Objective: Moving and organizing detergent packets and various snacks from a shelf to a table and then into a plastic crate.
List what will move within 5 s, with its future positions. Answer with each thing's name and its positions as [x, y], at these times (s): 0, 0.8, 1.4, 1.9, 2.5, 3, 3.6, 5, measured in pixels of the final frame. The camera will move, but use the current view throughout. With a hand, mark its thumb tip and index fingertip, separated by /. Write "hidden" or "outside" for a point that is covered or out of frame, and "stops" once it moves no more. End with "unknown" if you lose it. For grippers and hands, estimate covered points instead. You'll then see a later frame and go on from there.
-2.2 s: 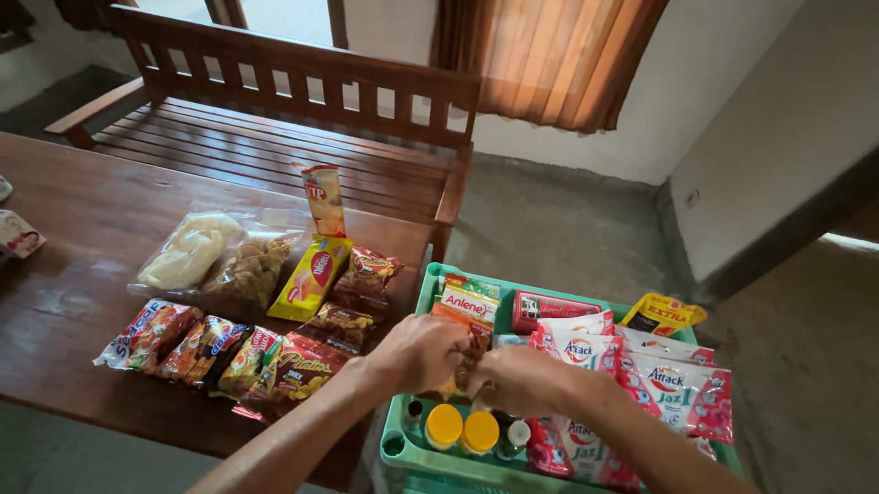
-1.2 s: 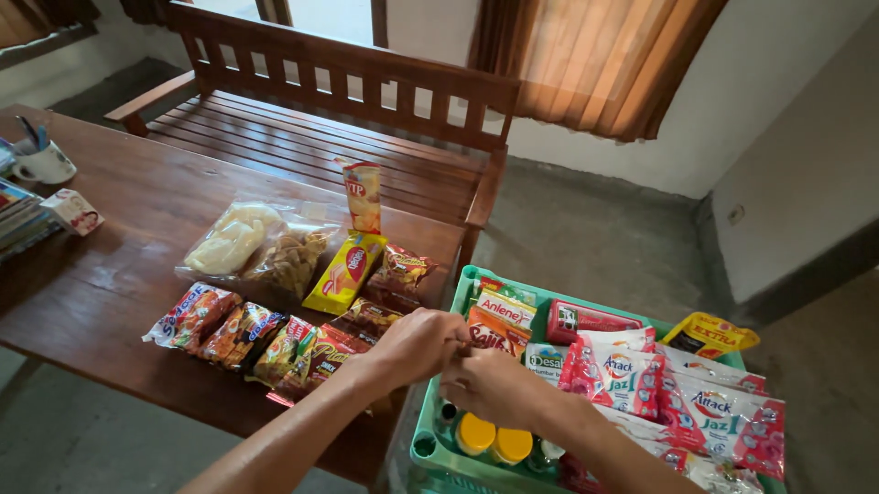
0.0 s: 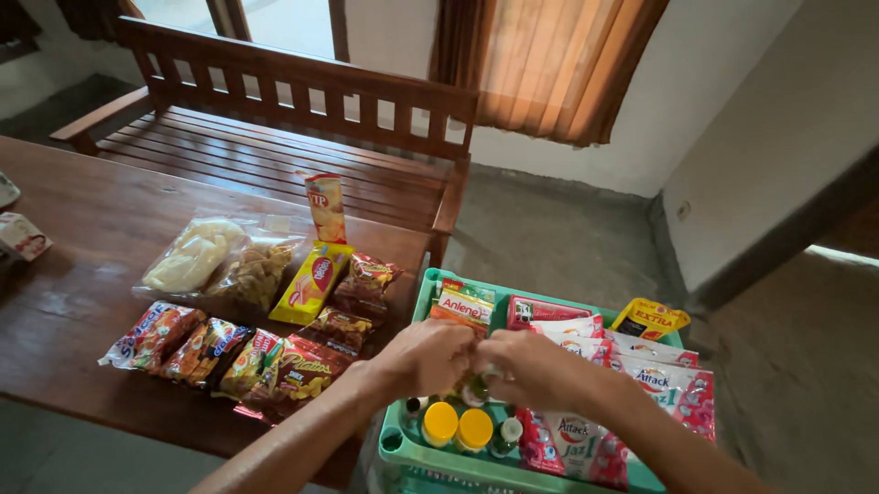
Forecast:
small white-capped bottle: [507, 436] [507, 436] [511, 414] [487, 390] stops
white Desaku seasoning sachet: [506, 358] [506, 358] [506, 358] [506, 358] [506, 358] [506, 358] [524, 364] [530, 352]
pink Attack detergent packet: [574, 351] [574, 351] [574, 351] [574, 351] [574, 351] [567, 348] [576, 382] [577, 372]
left hand: [465, 360]/[461, 356] [463, 372]/[477, 362] [468, 369]/[483, 364] [460, 370]/[472, 363] [493, 317]/[510, 307] [504, 337]/[513, 332] [504, 373]/[501, 338] [526, 339]/[528, 313]
right hand: [488, 393]/[486, 380] [504, 397]/[506, 386] [522, 441]/[516, 418] [498, 407]/[490, 386] [575, 326]/[569, 308] [558, 350]/[551, 325] [566, 396]/[564, 377] [560, 381]/[556, 355]

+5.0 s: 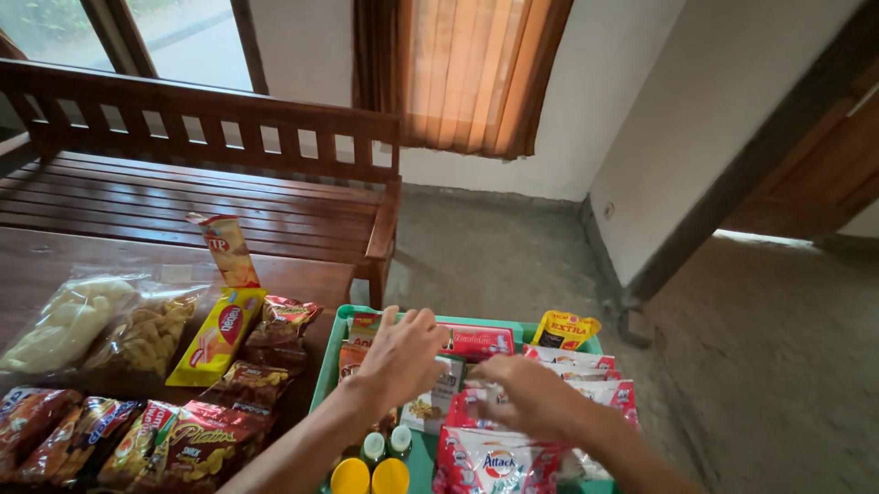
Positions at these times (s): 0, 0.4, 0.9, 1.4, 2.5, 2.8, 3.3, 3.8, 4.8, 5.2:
pink Attack detergent packet: [602, 403] [602, 403] [602, 403] hidden [594, 409] [584, 394] [557, 416] [561, 403] stops
pink Attack detergent packet: [483, 406] [495, 403] [494, 402] [496, 402] [514, 400] [515, 395] [480, 398] [494, 402] [485, 401] [485, 401]
left hand: [441, 372]/[441, 344] [478, 402]/[476, 376] [467, 391]/[477, 376] [488, 389]/[481, 383] [549, 351]/[541, 340] [522, 369]/[532, 342] [473, 372]/[492, 367] [502, 382]/[525, 372] [478, 338]/[485, 330] [450, 361]/[450, 334]
right hand: [476, 413]/[472, 384] [507, 387]/[493, 368] [495, 405]/[493, 384] [508, 387]/[509, 377] [630, 377]/[627, 362] [620, 403]/[610, 369] [583, 409]/[579, 395] [555, 328]/[557, 297] [544, 315]/[535, 288] [503, 368]/[472, 334]

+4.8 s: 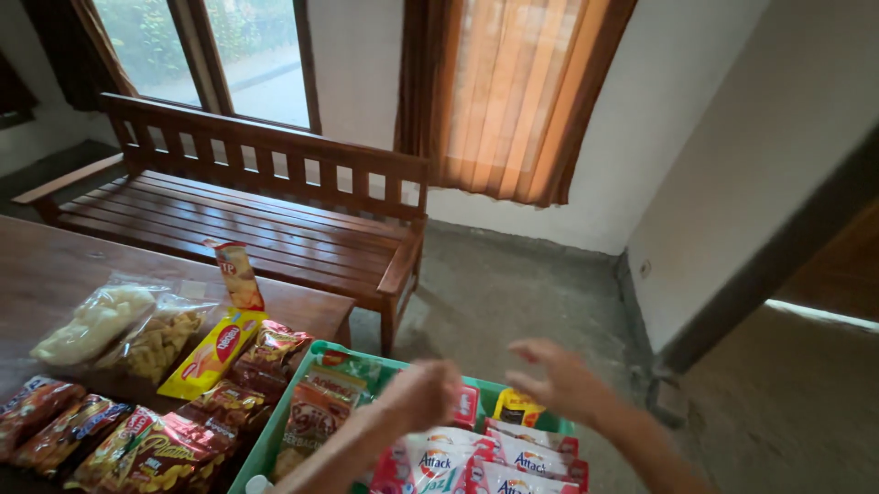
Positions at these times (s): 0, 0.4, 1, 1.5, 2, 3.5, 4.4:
red box with cow picture: [461, 405] [436, 407] [432, 384] [471, 359] [485, 383] [487, 376] [488, 374]
white Desaku seasoning sachet: hidden [359, 458] [359, 458] [359, 458] [359, 459] [384, 433] hidden
left hand: [443, 399]/[454, 391] [409, 419]/[417, 390] [397, 393]/[417, 352] [380, 413]/[420, 386] [389, 432]/[407, 418] [430, 423]/[437, 406] [439, 413]/[436, 406]
right hand: [513, 385]/[511, 353] [461, 437]/[438, 394] [458, 411]/[448, 364] [503, 401]/[491, 343] [512, 421]/[499, 361] [516, 416]/[505, 357] [518, 416]/[510, 356]

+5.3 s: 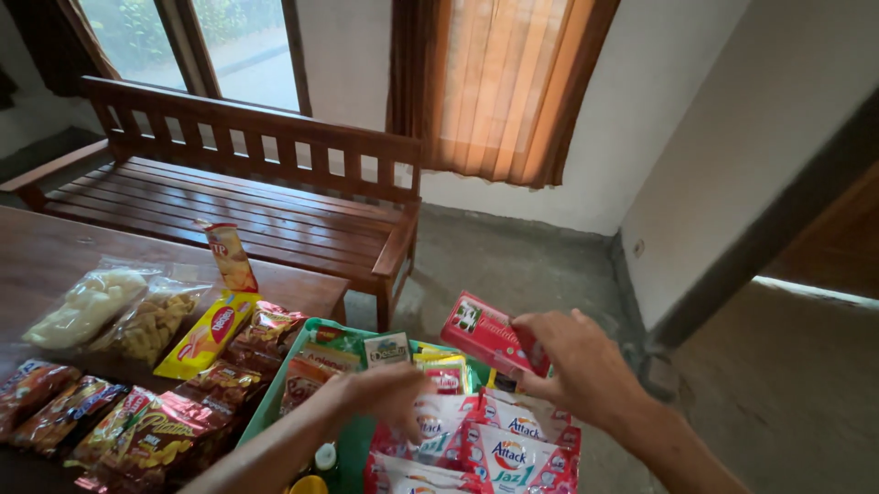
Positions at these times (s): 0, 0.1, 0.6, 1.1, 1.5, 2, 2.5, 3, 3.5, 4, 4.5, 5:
red box with cow picture: [494, 338] [487, 340] [478, 351] [477, 359] [481, 357] [484, 366] [488, 395] outside outside stops
pink Attack detergent packet: [516, 462] [516, 462] [516, 462] [516, 462] [516, 462] [516, 462] [516, 462] [516, 462] [516, 462] [513, 478] [534, 438] [408, 457]
pink Attack detergent packet: [429, 428] [429, 428] [435, 435] [433, 426] [432, 425] [424, 391] stops
pink Attack detergent packet: [423, 482] [423, 482] [423, 482] [423, 482] [423, 482] outside [412, 459] [406, 444] [409, 459] [423, 456] [382, 463] [382, 463]
left hand: [414, 443]/[420, 415] [412, 439]/[421, 420] [425, 424]/[438, 404] [417, 406]/[429, 399] [424, 430]/[425, 399] [421, 477]/[416, 458] [409, 431]/[404, 421] [410, 425]/[406, 409] [429, 438]/[433, 403] [467, 462]/[493, 433] [430, 422]/[451, 399] [359, 412]/[402, 387]
right hand: [519, 380]/[512, 321] [516, 381]/[506, 324] [505, 392]/[499, 335] [511, 402]/[502, 344] [513, 401]/[504, 343] [516, 407]/[507, 349] [519, 436]/[507, 373] outside/[425, 482] outside/[445, 469] [532, 484]/[538, 463] [548, 420]/[539, 387] [446, 432]/[435, 417]

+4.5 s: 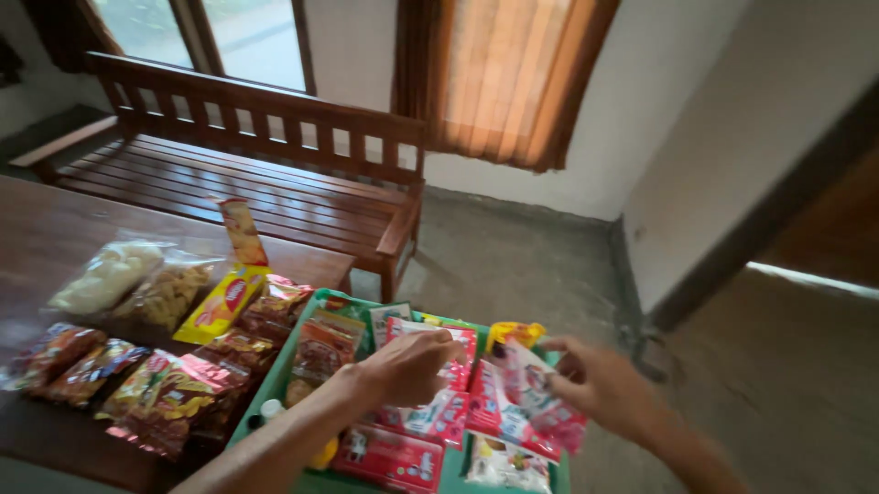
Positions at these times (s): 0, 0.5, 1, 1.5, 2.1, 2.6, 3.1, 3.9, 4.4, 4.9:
pink Attack detergent packet: [536, 391] [422, 401] [432, 414] stops
pink Attack detergent packet: [503, 416] [503, 416] [503, 416] [528, 403] [523, 352] [475, 335] [431, 360] [426, 366] [443, 370] hidden
pink Attack detergent packet: [518, 383] [518, 383] [518, 383] [518, 383] [518, 383] [518, 383] [518, 383] [518, 383] [518, 383] [541, 389]
left hand: [439, 380]/[459, 360] [374, 369]/[413, 348] [435, 379]/[436, 351] [487, 393]/[493, 378] [414, 341]/[418, 332] [391, 407]/[414, 407] [403, 412]/[403, 412] [410, 421]/[434, 327] [418, 427]/[437, 362] [503, 414]/[511, 379]
right hand: [550, 381]/[542, 352] [454, 388]/[444, 375] [469, 371]/[467, 362] [539, 417]/[555, 399] [547, 347]/[554, 348] [507, 329]/[503, 326] [468, 352]/[464, 349] [459, 370]/[458, 346] [467, 385]/[464, 371] [555, 389]/[548, 375]

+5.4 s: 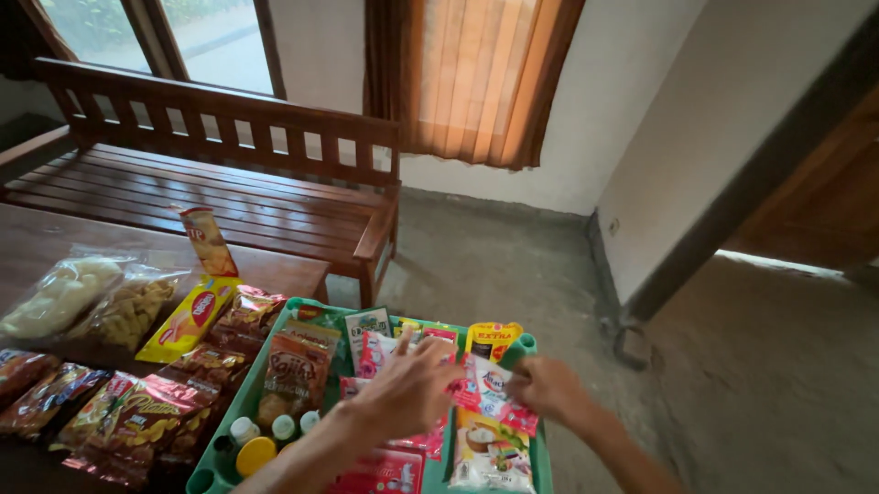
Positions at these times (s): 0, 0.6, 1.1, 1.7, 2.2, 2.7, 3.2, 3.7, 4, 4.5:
white Desaku seasoning sachet: [367, 333] [367, 333] [367, 333] [367, 333] [367, 333] [367, 333] [367, 333] [380, 336] [391, 328] hidden
pink Attack detergent packet: [494, 395] [432, 416] [355, 451] [371, 395] [395, 365] [392, 385] [392, 387] [391, 382] [394, 379] [406, 386]
left hand: [447, 405]/[459, 379] [372, 421]/[388, 382] [337, 407]/[359, 393] [353, 404]/[360, 381] [362, 429]/[380, 426] [361, 429]/[376, 420] [374, 398]/[377, 392] [371, 333]/[372, 326] [378, 311]/[393, 304] [413, 323]/[421, 307]
right hand: [512, 394]/[519, 385] [507, 378]/[504, 374] [410, 436]/[415, 423] [425, 398]/[425, 385] [434, 373]/[436, 362] [412, 394]/[404, 381] [408, 381]/[406, 367] [429, 386]/[407, 367] [430, 382]/[413, 364] [461, 371]/[453, 358]

